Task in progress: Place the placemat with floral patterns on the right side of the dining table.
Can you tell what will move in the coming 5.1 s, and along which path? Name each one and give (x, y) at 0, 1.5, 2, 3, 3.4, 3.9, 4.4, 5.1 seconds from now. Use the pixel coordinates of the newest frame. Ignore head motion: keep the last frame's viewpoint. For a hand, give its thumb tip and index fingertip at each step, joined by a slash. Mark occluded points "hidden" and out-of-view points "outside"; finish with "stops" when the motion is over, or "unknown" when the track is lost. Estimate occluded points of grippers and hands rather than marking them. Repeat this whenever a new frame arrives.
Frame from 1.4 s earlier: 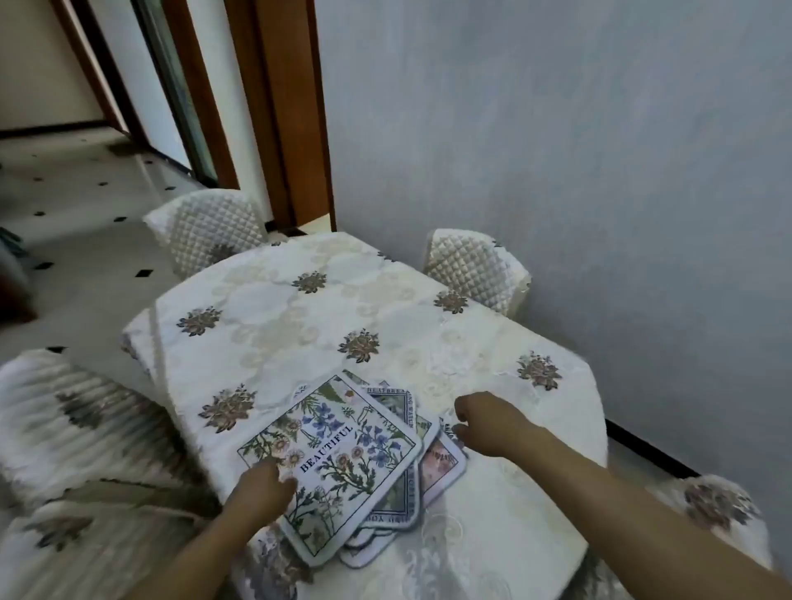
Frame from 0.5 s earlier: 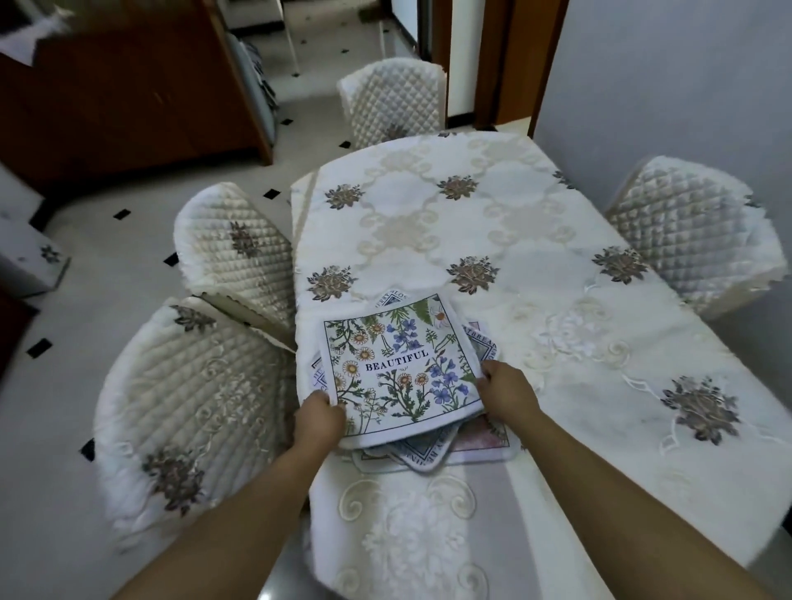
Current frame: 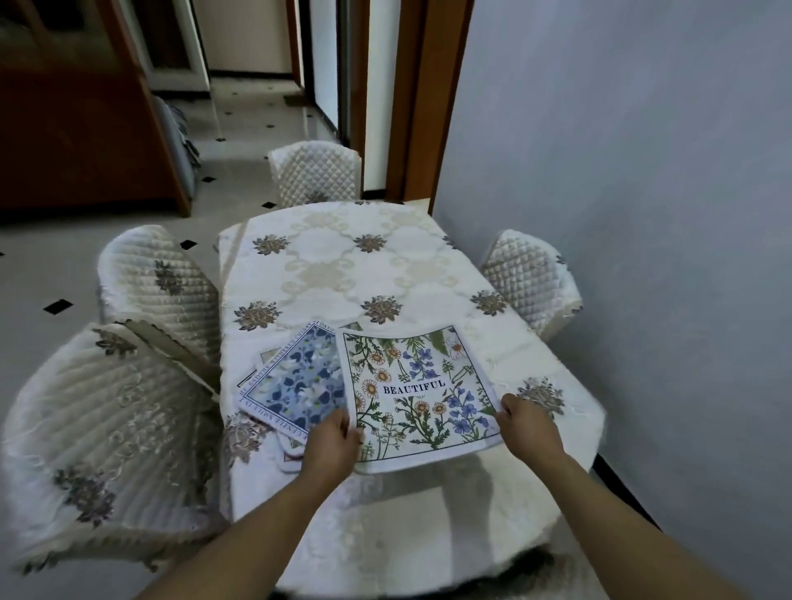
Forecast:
wildflower placemat with BEAUTIFUL lettering: (416, 393) (598, 308) (558, 263) (455, 284) (460, 295) (460, 303) stops
left hand: (354, 430)/(346, 437) (581, 339)/(582, 345) (560, 287)/(568, 293) (500, 297)/(511, 298) (502, 306)/(508, 309) (503, 317)/(508, 322) (503, 321)/(511, 325) (537, 332)/(531, 343)
right hand: (505, 414)/(513, 424) (664, 318)/(669, 325) (609, 261)/(609, 267) (459, 248)/(463, 246) (463, 259)/(467, 254) (467, 269)/(472, 263) (468, 270)/(469, 264) (490, 263)/(479, 266)

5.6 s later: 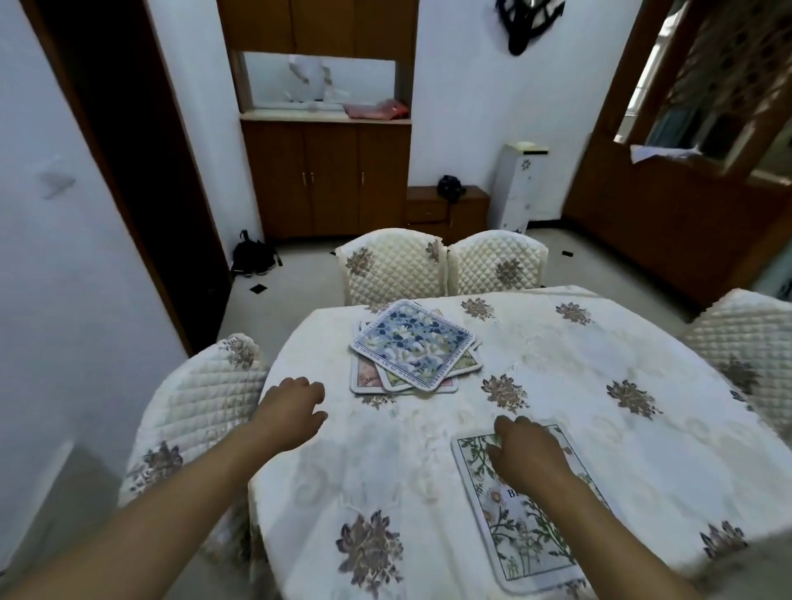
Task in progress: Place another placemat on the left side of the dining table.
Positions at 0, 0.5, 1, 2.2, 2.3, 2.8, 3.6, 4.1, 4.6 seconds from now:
blue floral placemat with lettered border: (412, 343) (412, 343) (412, 343) (412, 343) (412, 343) (412, 343) (409, 336) (390, 336) (364, 339)
left hand: (326, 409)/(319, 397) (228, 379)/(227, 371) (206, 339)/(212, 332) (267, 305)/(277, 300) (275, 303)/(284, 298) (357, 303)/(362, 303) (374, 309)/(383, 301) (371, 302)/(377, 295) (355, 294)/(360, 287)
right hand: (488, 439)/(499, 432) (363, 389)/(376, 383) (300, 372)/(317, 370) (288, 357)/(289, 361) (298, 353)/(303, 360) (346, 341)/(355, 349) (356, 339)/(362, 347) (356, 341)/(360, 347) (360, 347)/(361, 353)

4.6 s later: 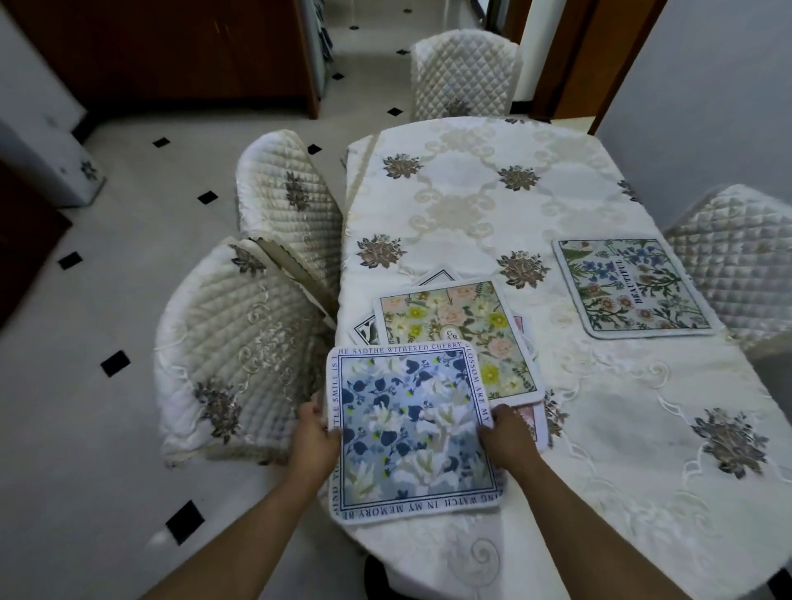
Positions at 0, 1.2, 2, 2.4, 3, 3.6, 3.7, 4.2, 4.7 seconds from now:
blue floral placemat with lettered border: (411, 426) (178, 474) outside outside (26, 139) (150, 62) (172, 56) (282, 33) (372, 4)
left hand: (342, 427)/(327, 414) (20, 553)/outside outside outside outside (98, 41)/(94, 38) (125, 36)/(122, 33) (260, 5)/(257, 1) outside
right hand: (482, 429)/(490, 427) (271, 429)/(293, 433) outside/(6, 332) outside (61, 115)/(65, 123) (183, 47)/(180, 45) (203, 44)/(200, 42) (291, 30)/(288, 36) (384, 1)/(379, 2)

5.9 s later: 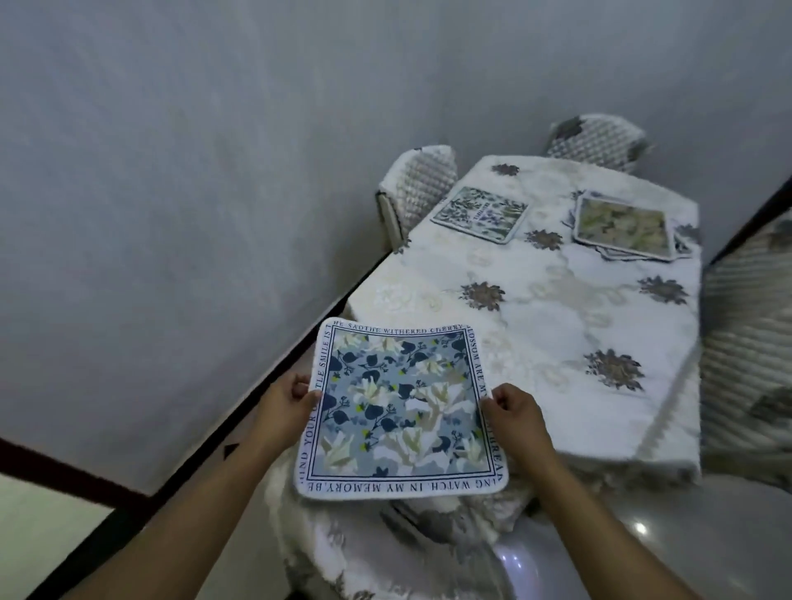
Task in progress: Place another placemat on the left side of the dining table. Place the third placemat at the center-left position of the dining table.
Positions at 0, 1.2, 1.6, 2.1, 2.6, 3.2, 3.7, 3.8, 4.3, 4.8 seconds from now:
blue floral placemat with lettered border: (400, 406) (486, 355) (486, 357) (497, 353) stops
left hand: (320, 390)/(315, 386) (440, 321)/(437, 319) (442, 325)/(438, 321) (424, 343)/(417, 331) (454, 332)/(448, 320) outside/(694, 564) outside outside outside outside
right hand: (485, 401)/(496, 416) (541, 378)/(545, 388) (541, 382)/(544, 393) (556, 395)/(565, 399) (604, 459)/(614, 459) outside outside outside outside outside

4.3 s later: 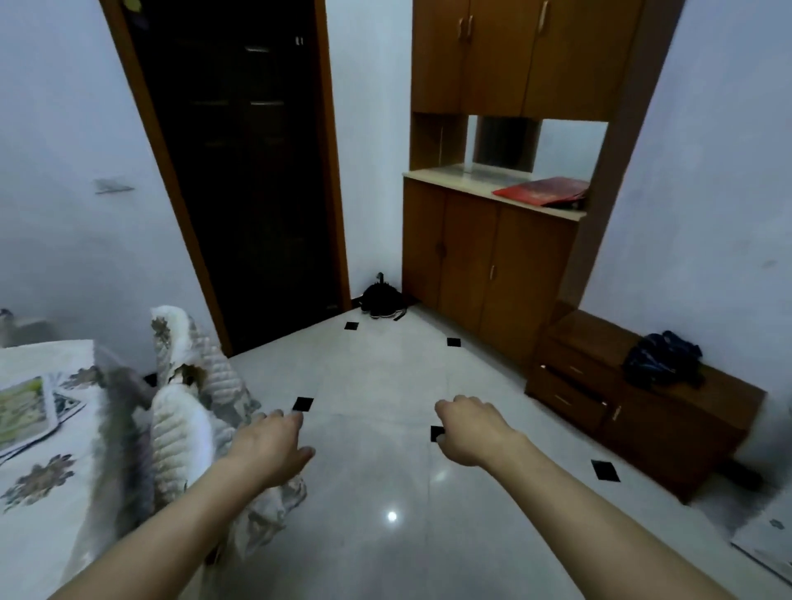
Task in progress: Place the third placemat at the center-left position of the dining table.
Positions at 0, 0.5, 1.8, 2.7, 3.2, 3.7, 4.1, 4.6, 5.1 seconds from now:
green placemat with pink and yellow flowers: (20, 413) (20, 413) (20, 413) outside (21, 429) (23, 443) (26, 435) outside outside
left hand: (314, 444)/(296, 424) (219, 369)/(195, 367) (66, 373)/(41, 383) (35, 419)/(49, 425) (26, 443)/(26, 442) (65, 433)/(78, 442) (63, 429)/(67, 429) (7, 482)/(21, 479) outside
right hand: (443, 428)/(444, 417) (303, 319)/(304, 315) (102, 300)/(98, 295) (20, 379)/(28, 372) (12, 384)/(7, 386) (6, 391)/(6, 389) (32, 388)/(38, 373) (2, 407)/(13, 395) (10, 461)/(24, 456)

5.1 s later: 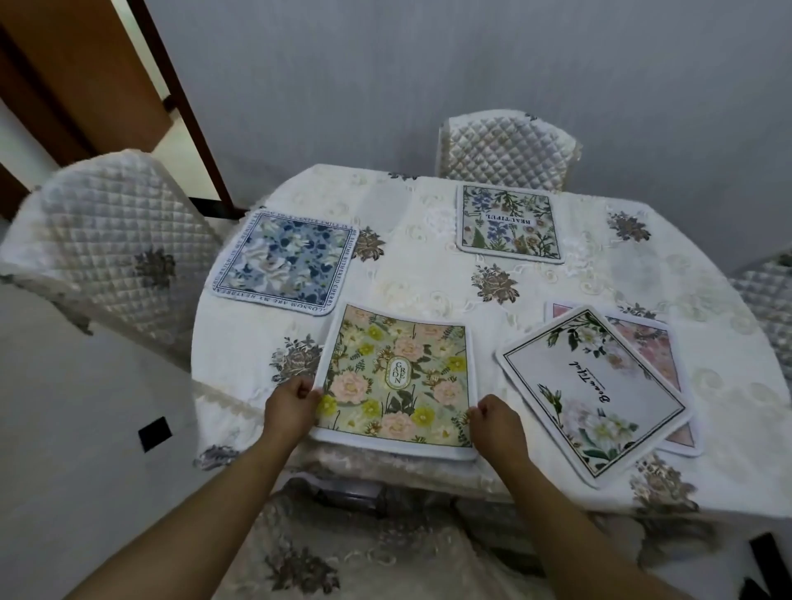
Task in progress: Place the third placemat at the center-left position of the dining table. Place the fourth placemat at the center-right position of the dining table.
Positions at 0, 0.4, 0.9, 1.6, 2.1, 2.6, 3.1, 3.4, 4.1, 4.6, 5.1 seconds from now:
green placemat with pink and yellow flowers: (397, 377) (391, 386) (391, 386) (383, 384) stops
white floral placemat with black border and script: (594, 390) (594, 390) (594, 390) (594, 390) (594, 390) (594, 390) (594, 390) (594, 390) (578, 386) (563, 396) (579, 444)
left hand: (322, 390)/(320, 395) (313, 403)/(314, 405) (315, 420)/(302, 412) (488, 443)/(471, 428) (687, 557)/(653, 525) (730, 498)/(696, 480) (787, 524)/(744, 505) (739, 503)/(701, 488) (677, 441)/(700, 452) (650, 430)/(634, 437) (664, 499)/(667, 503)
right hand: (475, 408)/(478, 420) (463, 422)/(462, 428) (461, 438)/(469, 438) (667, 524)/(658, 493) outside outside outside outside (640, 323)/(621, 308) (607, 319)/(599, 308) (624, 351)/(634, 345)

